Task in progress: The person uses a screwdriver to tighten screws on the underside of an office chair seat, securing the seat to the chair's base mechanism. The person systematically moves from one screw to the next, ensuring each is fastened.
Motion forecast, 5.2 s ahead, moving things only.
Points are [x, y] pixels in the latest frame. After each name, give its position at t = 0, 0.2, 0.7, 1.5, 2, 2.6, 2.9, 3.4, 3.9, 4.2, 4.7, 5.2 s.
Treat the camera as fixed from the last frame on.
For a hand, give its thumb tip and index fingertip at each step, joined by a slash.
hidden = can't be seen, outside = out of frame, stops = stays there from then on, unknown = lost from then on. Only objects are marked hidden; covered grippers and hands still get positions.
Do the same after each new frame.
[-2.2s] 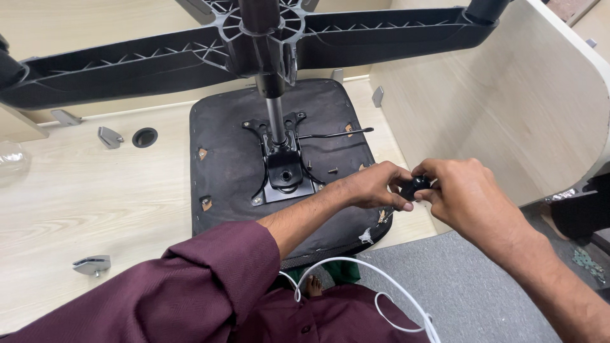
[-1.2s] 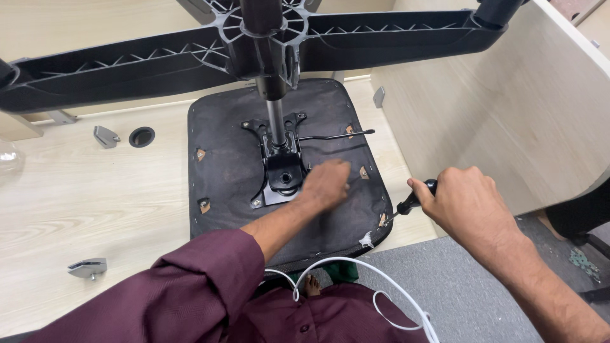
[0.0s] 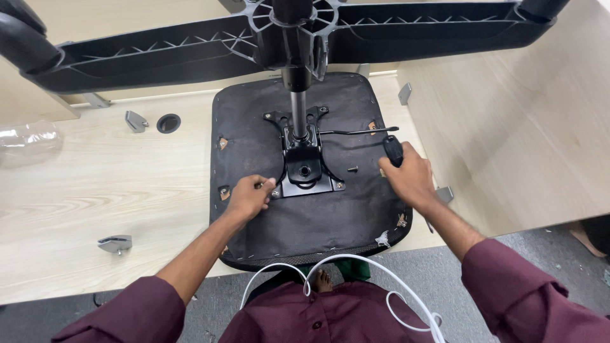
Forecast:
black-handled screwdriver: [400, 164] [420, 185] [416, 203] [433, 190] [398, 162] [401, 190] [411, 179] [419, 182] [431, 171] [430, 179] [423, 224] [396, 170]
left hand: [271, 181]/[269, 187] [231, 190]/[227, 191] [214, 201]/[216, 212] [185, 218]/[192, 239] [224, 222]/[194, 239] [210, 195]/[194, 210] [232, 213]/[206, 236] [243, 214]/[217, 223] [232, 208]/[203, 222] [238, 203]/[205, 214] [214, 177]/[179, 179] [234, 157]/[230, 168]
right hand: [384, 160]/[397, 163] [393, 168]/[413, 175] [394, 183]/[402, 194] [407, 166]/[415, 174] [382, 149]/[392, 156] [387, 174]/[391, 181] [390, 167]/[399, 172] [396, 161]/[416, 168] [399, 163]/[431, 161] [407, 167]/[419, 173] [387, 212]/[410, 216] [368, 175]/[386, 168]

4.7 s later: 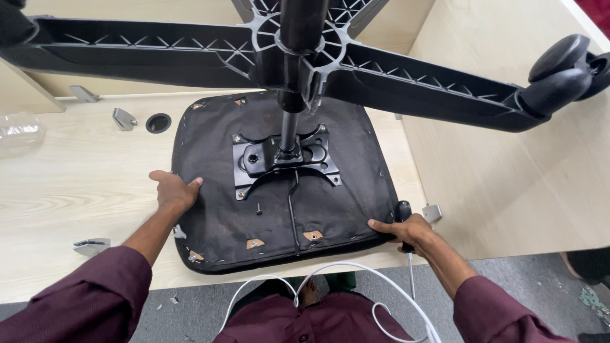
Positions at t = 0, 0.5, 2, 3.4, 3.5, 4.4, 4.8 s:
black-handled screwdriver: [407, 244] [385, 189] [363, 171] [377, 183] [377, 182] [349, 207] [351, 213]
left hand: [199, 180]/[163, 179] [222, 161]/[217, 171] [233, 180]/[235, 188] [317, 230]/[317, 228] [315, 232]/[315, 229] [324, 235]/[320, 230] [324, 234]/[321, 230]
right hand: [373, 229]/[395, 234] [358, 191]/[376, 186] [337, 188]/[362, 166] [341, 189]/[369, 174] [341, 189]/[369, 174] [351, 205]/[359, 188] [353, 214]/[359, 200]

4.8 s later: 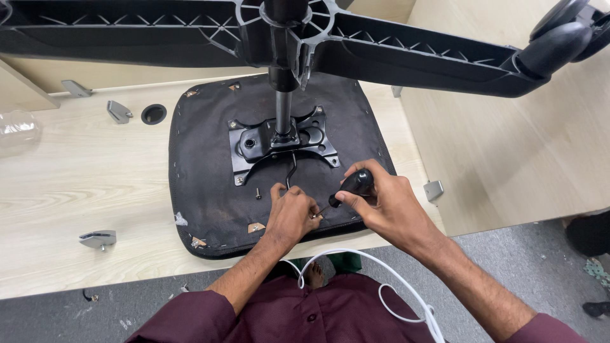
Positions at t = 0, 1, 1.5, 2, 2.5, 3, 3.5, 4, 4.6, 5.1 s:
black-handled screwdriver: [340, 196] [316, 185] [321, 186] [322, 185] [320, 184] [316, 195] [317, 193] [314, 187] [319, 192] [318, 191]
left hand: [318, 220]/[315, 217] [318, 201]/[321, 192] [321, 208]/[326, 193] [316, 204]/[324, 186] [317, 209]/[318, 198] [320, 208]/[319, 195] [323, 216]/[319, 200] [324, 206]/[317, 190] [323, 213]/[321, 197] [325, 208]/[320, 193]
right hand: [342, 198]/[349, 183] [309, 194]/[315, 158] [316, 199]/[318, 168] [297, 194]/[303, 163] [304, 194]/[304, 169] [313, 205]/[301, 193] [308, 206]/[298, 175] [303, 193]/[306, 170] [323, 196]/[319, 187] [300, 197]/[301, 180]

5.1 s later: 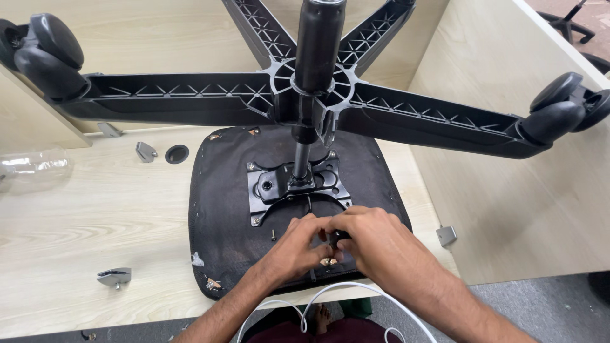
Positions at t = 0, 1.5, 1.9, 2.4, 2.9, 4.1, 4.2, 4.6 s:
left hand: [342, 256]/[337, 240] [338, 254]/[333, 236] [343, 254]/[340, 221] [344, 260]/[338, 237] [341, 254]/[342, 235] [340, 251]/[344, 232] [338, 253]/[339, 238] [338, 253]/[337, 235]
right hand: [324, 248]/[324, 230] [333, 244]/[325, 231] [321, 246]/[324, 223] [328, 245]/[341, 227] [331, 245]/[348, 231] [332, 250]/[336, 226] [337, 243]/[330, 233] [328, 252]/[330, 230]

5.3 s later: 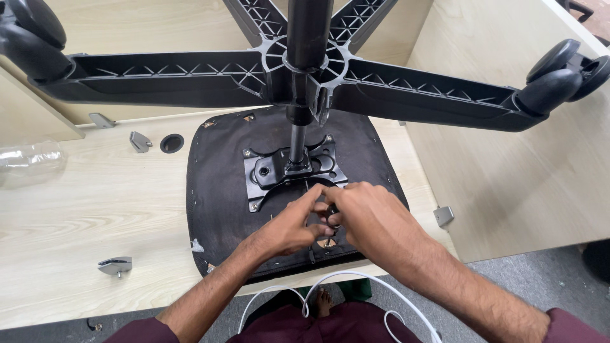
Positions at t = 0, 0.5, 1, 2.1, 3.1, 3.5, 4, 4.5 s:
black-handled screwdriver: [333, 217] [328, 218] [332, 220] [340, 208] [336, 215] [337, 214] [339, 211] [326, 213]
left hand: [334, 232]/[332, 209] [330, 229]/[336, 208] [337, 234]/[338, 206] [338, 228]/[343, 205] [337, 237]/[335, 217] [337, 237]/[340, 214] [336, 232]/[337, 210] [276, 226]/[278, 219]
right hand: [328, 220]/[335, 208] [342, 223]/[318, 209] [335, 222]/[323, 208] [333, 215]/[348, 206] [334, 224]/[336, 214] [325, 222]/[339, 215] [329, 213]/[343, 206] [317, 217]/[321, 181]

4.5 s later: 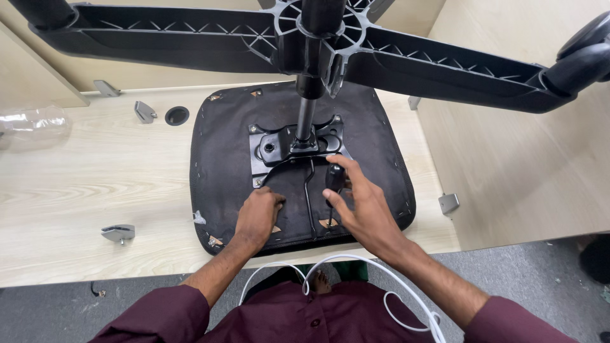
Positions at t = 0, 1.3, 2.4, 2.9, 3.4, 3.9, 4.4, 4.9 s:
black-handled screwdriver: [333, 190] [377, 163] [375, 167] [376, 152] [370, 139] [367, 142] [364, 144] [363, 131]
small metal screw: hidden [362, 160] [348, 168] stops
left hand: [279, 205]/[281, 198] [304, 195]/[296, 199] [306, 195]/[294, 205] [305, 193]/[293, 205] [303, 194]/[299, 185] [303, 193]/[298, 189] [304, 194]/[296, 185] [367, 146]/[360, 134]
right hand: [324, 193]/[328, 157] [359, 162]/[365, 159] [348, 170]/[363, 173] [364, 129]/[373, 125] [372, 127]/[381, 116] [367, 133]/[376, 119] [360, 137]/[373, 123] [356, 127]/[378, 117]

